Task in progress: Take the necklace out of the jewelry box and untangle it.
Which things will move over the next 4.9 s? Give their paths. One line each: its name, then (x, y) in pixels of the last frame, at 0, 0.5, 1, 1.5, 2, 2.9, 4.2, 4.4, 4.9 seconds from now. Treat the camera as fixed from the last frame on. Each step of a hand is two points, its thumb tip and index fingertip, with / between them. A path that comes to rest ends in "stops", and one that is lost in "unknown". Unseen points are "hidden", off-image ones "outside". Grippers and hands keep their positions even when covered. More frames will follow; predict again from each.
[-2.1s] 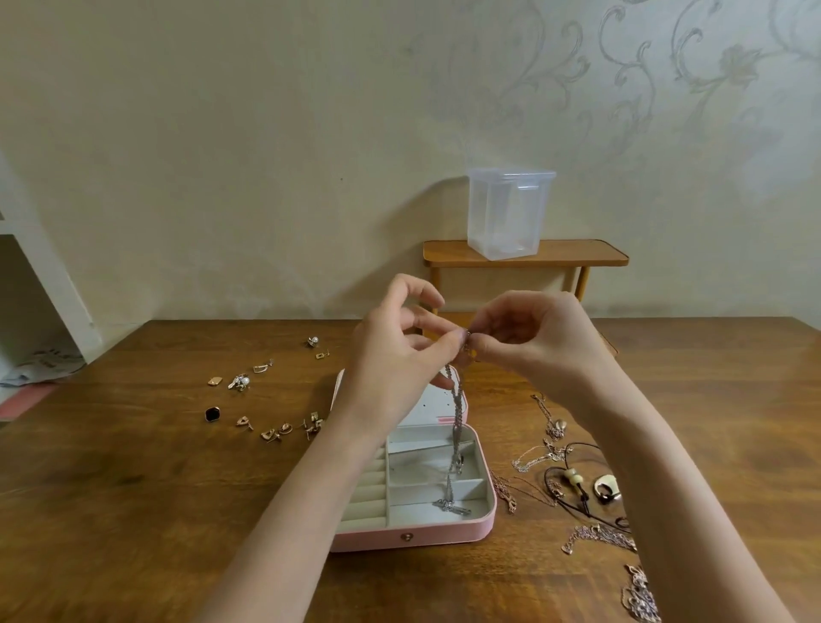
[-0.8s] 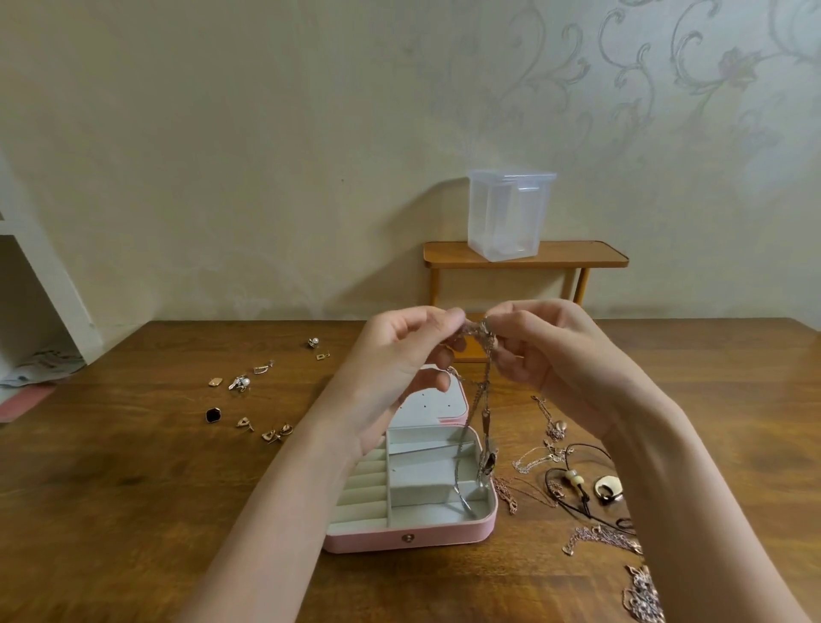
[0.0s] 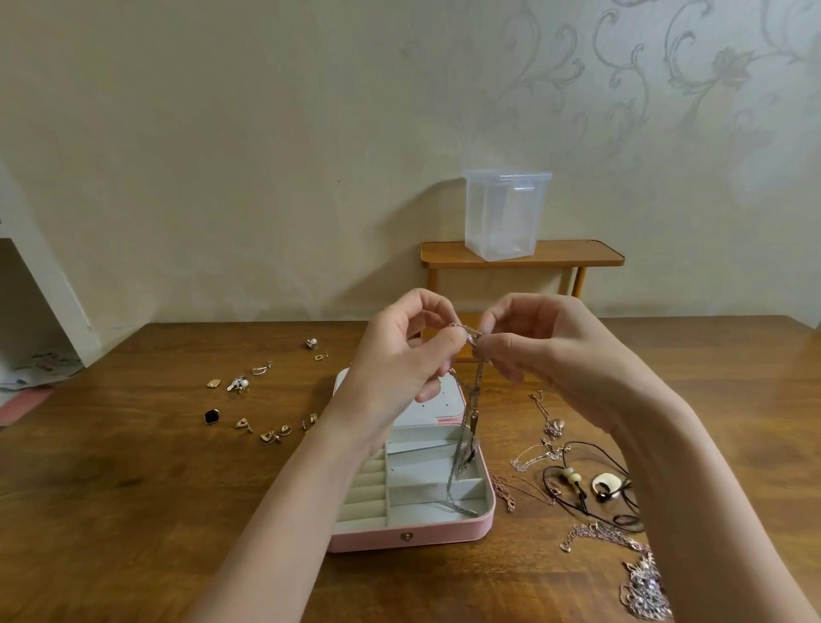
silver necklace with black pendant: (472, 417) (468, 409) (450, 414) (456, 407) (463, 419) (468, 392) (496, 367) (509, 363) (471, 390)
left hand: (463, 334)/(459, 326) (466, 340)/(468, 341) (477, 321)/(473, 330) (458, 307)/(445, 309) (458, 313)/(447, 318) (468, 338)/(466, 339) (481, 345)/(478, 384) (488, 355)/(495, 374) (484, 328)/(490, 319)
right hand: (471, 351)/(475, 348) (478, 326)/(478, 327) (474, 330)/(470, 337) (490, 322)/(485, 328) (488, 334)/(490, 331) (486, 310)/(480, 320) (518, 270)/(511, 281) (506, 282)/(499, 293) (470, 306)/(462, 317)

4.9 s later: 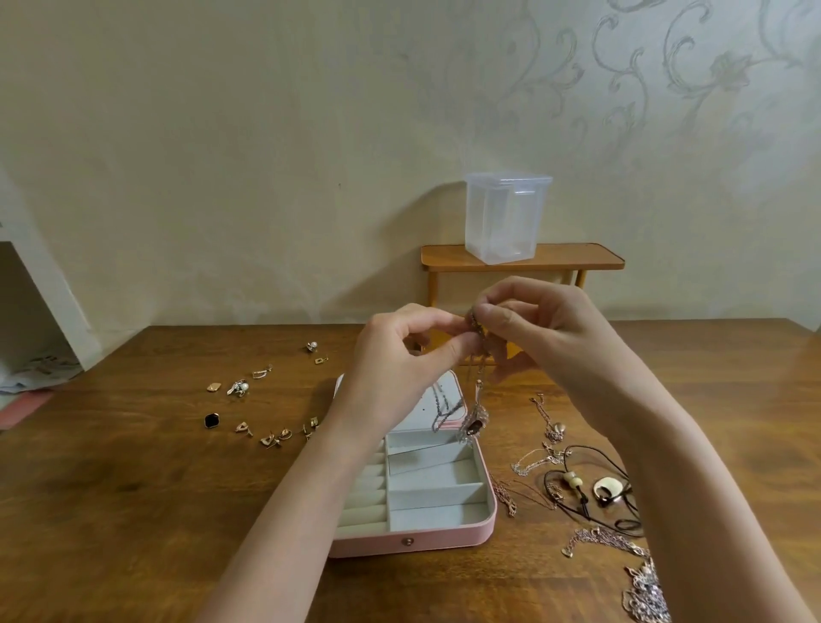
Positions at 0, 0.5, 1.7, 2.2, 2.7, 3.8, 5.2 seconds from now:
silver necklace with black pendant: (472, 394) (459, 407) (459, 441) (449, 437) (447, 454) (453, 462) (455, 460)
left hand: (485, 333)/(491, 324) (472, 321)/(476, 329) (464, 365)/(466, 363) (462, 349)/(463, 347) (453, 372)/(453, 380) (458, 379)/(447, 359) (474, 379)/(475, 378)
right hand: (472, 311)/(464, 321) (476, 323)/(474, 331) (465, 360)/(464, 374) (463, 358)/(454, 359) (459, 383)/(468, 390) (461, 388)/(461, 390) (474, 373)/(477, 367)

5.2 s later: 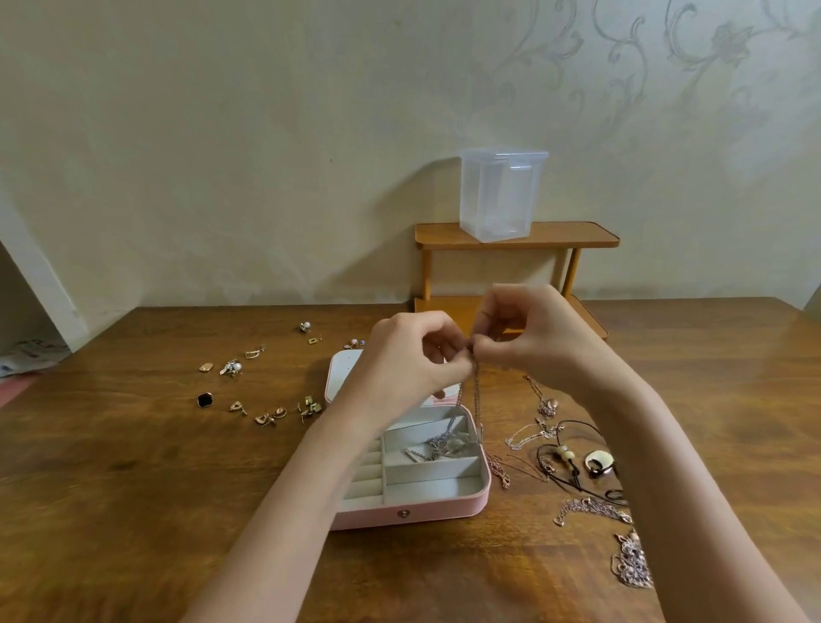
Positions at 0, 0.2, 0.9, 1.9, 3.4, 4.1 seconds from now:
silver necklace with black pendant: (450, 434) (452, 427) (463, 435) (456, 430) (475, 345) (434, 353)
left hand: (469, 354)/(471, 353) (466, 345)/(469, 344) (473, 351)/(470, 356) (456, 322)/(453, 314) (391, 284)/(417, 289) (390, 270)/(421, 284)
right hand: (469, 348)/(473, 342) (470, 341)/(478, 321) (486, 335)/(483, 341) (472, 345)/(469, 354) (470, 305)/(472, 315) (418, 319)/(412, 339)

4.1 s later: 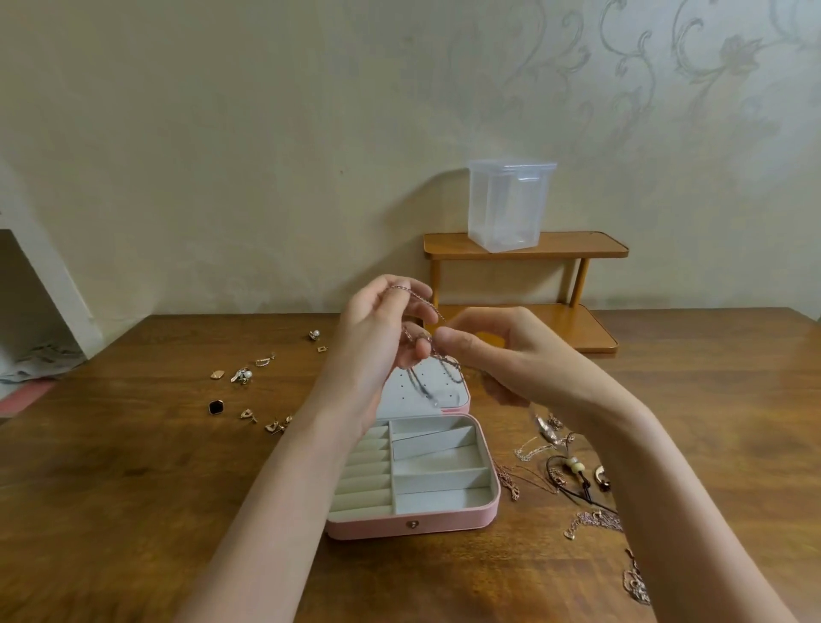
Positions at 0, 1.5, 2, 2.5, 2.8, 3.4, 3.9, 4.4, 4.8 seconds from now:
silver necklace with black pendant: (444, 364) (452, 398) (453, 380) (441, 341) (427, 366) (429, 415) (424, 425) (429, 432) (439, 423)
left hand: (401, 281)/(431, 296) (392, 315)/(396, 307) (404, 349)/(406, 345) (402, 327)/(450, 368) (408, 338)/(443, 373) (438, 359)/(451, 356) (441, 359)/(452, 360) (433, 340)/(436, 342) (435, 355)/(440, 337)
right hand: (428, 330)/(423, 349) (502, 268)/(484, 255) (476, 185)/(456, 166) (441, 133)/(462, 191) (484, 157)/(484, 207) (498, 198)/(489, 241) (465, 299)/(475, 328) (428, 362)/(428, 360) (434, 356)/(434, 357)

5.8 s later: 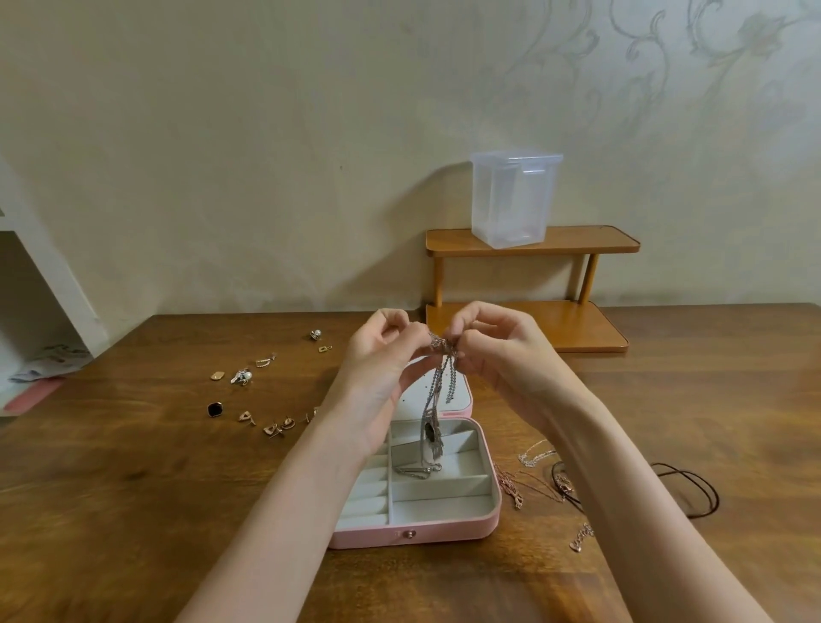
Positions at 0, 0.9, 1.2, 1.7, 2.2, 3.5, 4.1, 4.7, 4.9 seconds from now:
silver necklace with black pendant: (434, 414) (450, 417) (451, 417) (430, 397) (451, 381) (407, 372) (488, 275) (425, 360) (443, 414)
left hand: (434, 333)/(418, 325) (441, 353)/(441, 331) (445, 372)/(445, 340) (380, 295)/(400, 319) (348, 297)/(368, 311) (355, 164)/(420, 209) outside (253, 107)/(301, 103) (260, 245)/(303, 241)
right hand: (449, 349)/(446, 342) (454, 326)/(470, 306) (459, 328)/(470, 313) (454, 353)/(456, 336) (508, 268)/(479, 334) (473, 304)/(447, 299) (442, 176)/(434, 227) (335, 27)/(321, 52) (351, 172)/(351, 205)

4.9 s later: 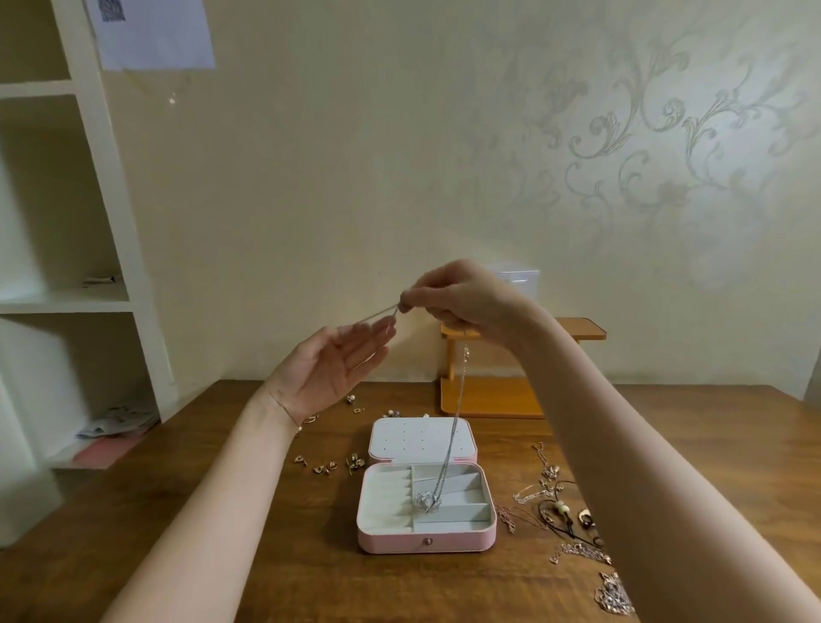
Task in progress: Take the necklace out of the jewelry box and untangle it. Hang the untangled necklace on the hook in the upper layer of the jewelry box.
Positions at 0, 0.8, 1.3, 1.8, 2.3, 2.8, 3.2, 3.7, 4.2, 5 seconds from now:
silver necklace with black pendant: (452, 430) (453, 451) (456, 439) (470, 441) (435, 447) (390, 447) (383, 432) (462, 391) (449, 369) (417, 376)
white perforated jewelry box flap: (422, 439) (422, 439) (422, 439) (422, 439) (422, 439) (422, 439) (422, 439) (428, 440) (424, 429) (433, 496)
left hand: (361, 333)/(378, 331) (428, 357)/(454, 365) (457, 390)/(492, 403) (467, 423)/(492, 451) (441, 406)/(452, 429) (439, 392)/(431, 417) (421, 381)/(431, 405) (422, 412)/(425, 413) (424, 385)/(428, 392) (372, 419)/(371, 421)
right hand: (404, 296)/(402, 312) (446, 359)/(437, 344) (433, 334)/(428, 329) (482, 366)/(479, 361) (474, 319)/(467, 318) (401, 381)/(389, 398) (428, 368)/(425, 386) (451, 340)/(451, 358) (453, 310)/(449, 323) (420, 316)/(418, 331)

